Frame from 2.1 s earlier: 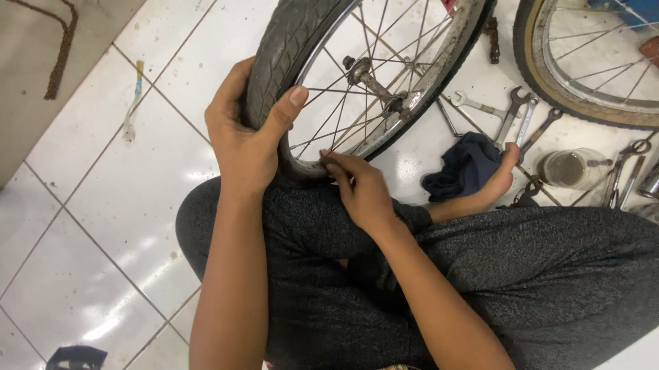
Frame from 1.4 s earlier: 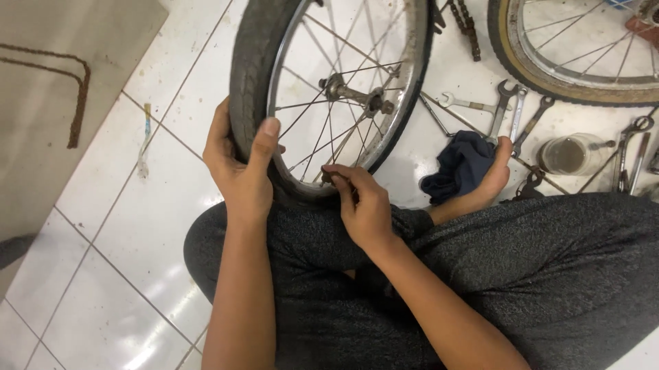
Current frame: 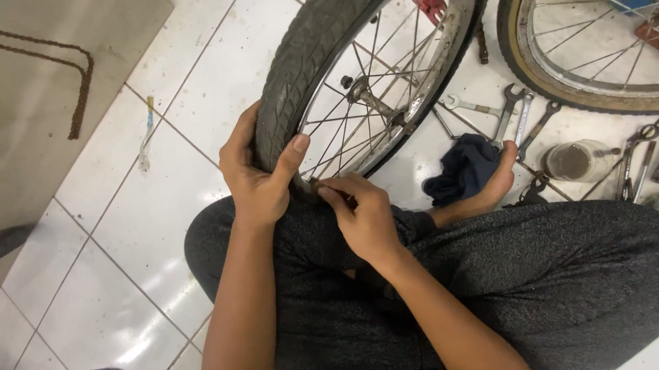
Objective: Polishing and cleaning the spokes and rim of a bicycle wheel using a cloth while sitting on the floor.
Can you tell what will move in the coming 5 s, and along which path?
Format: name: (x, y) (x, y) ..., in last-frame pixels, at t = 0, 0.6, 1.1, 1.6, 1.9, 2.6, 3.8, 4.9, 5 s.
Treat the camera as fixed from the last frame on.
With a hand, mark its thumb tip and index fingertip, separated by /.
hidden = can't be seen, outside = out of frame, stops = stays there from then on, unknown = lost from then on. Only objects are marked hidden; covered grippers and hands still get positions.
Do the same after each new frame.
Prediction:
small bicycle wheel with black tire: (371, 80) (366, 82) (377, 78) (361, 80) (352, 79) (348, 73) (362, 92) (368, 83) (380, 88)
small dark scouring cloth scrap: (314, 187) (308, 186) (310, 180) (347, 169) (330, 166) (319, 176) (381, 149) (388, 148) (396, 154)
left hand: (304, 134)/(281, 101) (303, 136)/(279, 102) (300, 139)/(272, 104) (286, 134)/(260, 98) (282, 137)/(252, 94) (280, 134)/(247, 89) (276, 132)/(251, 92) (282, 131)/(252, 91) (298, 136)/(266, 92)
right hand: (321, 189)/(318, 186) (310, 190)/(310, 175) (318, 181)/(317, 176) (355, 170)/(355, 165) (336, 173)/(338, 169) (329, 182)/(328, 174) (376, 161)/(379, 158) (391, 156)/(391, 152) (401, 155)/(399, 151)

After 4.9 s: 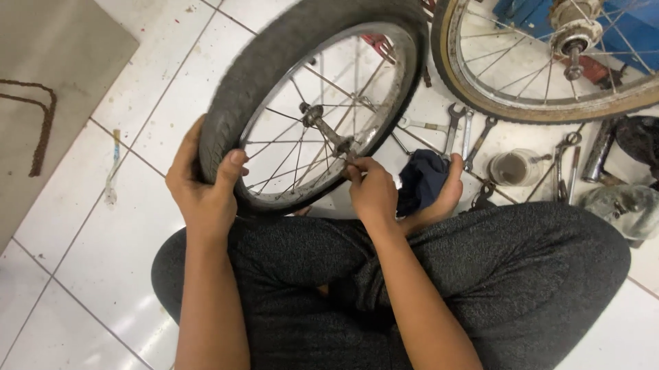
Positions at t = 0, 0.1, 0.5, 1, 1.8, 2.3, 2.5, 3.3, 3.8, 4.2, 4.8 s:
small bicycle wheel with black tire: (317, 106) (329, 109) (307, 119) (292, 119) (293, 123) (286, 121) (285, 123) (287, 108) (287, 110) (289, 111) (297, 127)
small dark scouring cloth scrap: (350, 163) (357, 168) (338, 177) (336, 177) (339, 171) (328, 177) (327, 178) (343, 159) (339, 166) (357, 145) (353, 160)
left hand: (241, 151)/(213, 117) (256, 155)/(225, 118) (239, 120)/(218, 93) (222, 127)/(196, 91) (222, 133)/(193, 96) (224, 131)/(194, 94) (229, 135)/(197, 98) (231, 135)/(197, 90) (227, 139)/(195, 94) (227, 140)/(192, 96) (222, 145)/(193, 106)
right hand: (353, 170)/(354, 166) (362, 169)/(361, 165) (340, 179)/(341, 178) (344, 185)/(338, 181) (347, 178)/(343, 173) (329, 181)/(334, 174) (335, 188)/(330, 179) (346, 168)/(350, 163) (346, 170)/(352, 167) (361, 154)/(365, 146) (358, 166)/(359, 162)

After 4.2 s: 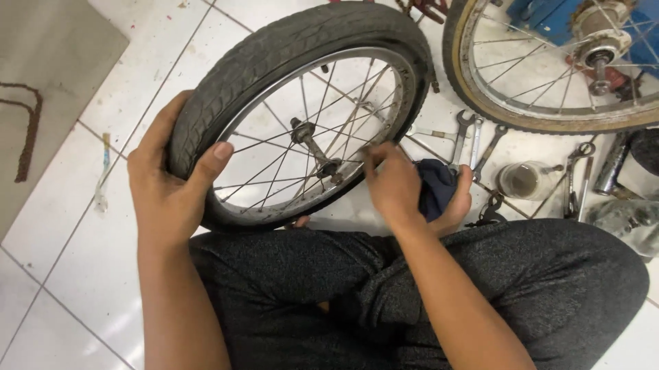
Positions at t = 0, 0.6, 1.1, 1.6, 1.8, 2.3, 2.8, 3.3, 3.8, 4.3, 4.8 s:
small bicycle wheel with black tire: (301, 120) (307, 137) (304, 137) (290, 152) (281, 153) (276, 143) (292, 144) (294, 159) (293, 157) (294, 158) (300, 155)
small dark scouring cloth scrap: (366, 154) (360, 170) (385, 154) (362, 165) (349, 170) (351, 165) (360, 156) (366, 168) (381, 148) (381, 144) (398, 128)
left hand: (230, 150)/(193, 99) (224, 154)/(193, 109) (225, 151)/(191, 107) (233, 160)/(206, 102) (235, 147)/(203, 91) (217, 135)/(171, 89) (239, 132)/(196, 87) (248, 147)/(206, 102) (246, 152)/(200, 105) (245, 154)/(201, 104) (258, 151)/(216, 96)
right hand: (369, 164)/(374, 155) (366, 177)/(366, 172) (388, 161)/(395, 157) (371, 169)/(375, 163) (356, 177)/(363, 173) (359, 177)/(362, 169) (371, 164)/(375, 160) (375, 174)/(379, 169) (390, 159)/(394, 157) (387, 153)/(395, 152) (404, 140)/(416, 136)

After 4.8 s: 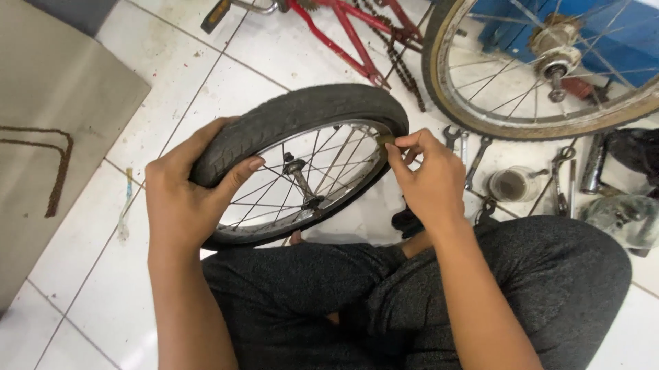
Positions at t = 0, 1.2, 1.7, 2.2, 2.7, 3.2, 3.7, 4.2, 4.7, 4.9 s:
small bicycle wheel with black tire: (299, 166) (300, 153) (293, 149) (293, 155) (299, 155) (296, 155) (304, 156) (297, 159) stops
small dark scouring cloth scrap: (386, 142) (368, 164) (349, 173) (341, 186) (343, 181) (341, 175) (342, 174) (359, 168) (347, 190) (362, 174)
left hand: (263, 164)/(228, 120) (255, 211)/(212, 124) (284, 158)/(240, 108) (276, 142)/(235, 107) (279, 145)/(230, 115) (273, 148)/(224, 118) (271, 153)/(223, 123) (262, 152)/(216, 123) (260, 152)/(215, 125) (254, 151)/(209, 125)
right hand: (392, 152)/(402, 148) (371, 173)/(376, 168) (359, 179)/(363, 175) (345, 190)/(346, 182) (348, 188)/(347, 181) (343, 186)/(338, 176) (353, 186)/(347, 175) (364, 182)/(358, 172) (359, 194)/(353, 188) (372, 180)/(366, 173)

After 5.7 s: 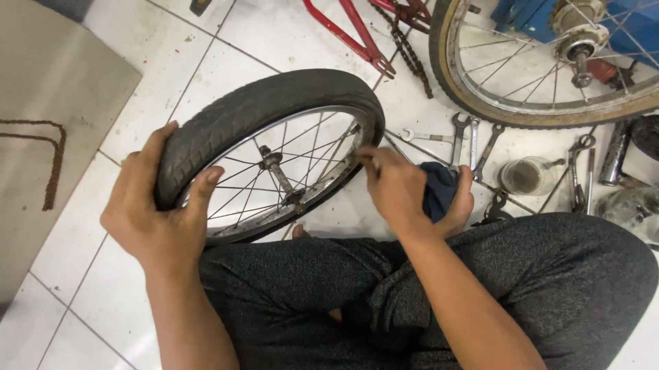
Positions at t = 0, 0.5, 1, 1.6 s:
small bicycle wheel with black tire: (273, 156) (273, 166) (267, 162) (280, 178)
small dark scouring cloth scrap: (354, 155) (358, 146) (367, 151) (354, 170)
left hand: (229, 160)/(168, 124) (234, 160)/(180, 128) (230, 168)/(174, 129) (270, 123)/(224, 86)
right hand: (366, 163)/(360, 154) (372, 158)/(366, 149) (381, 158)/(373, 155) (375, 175)/(367, 174)

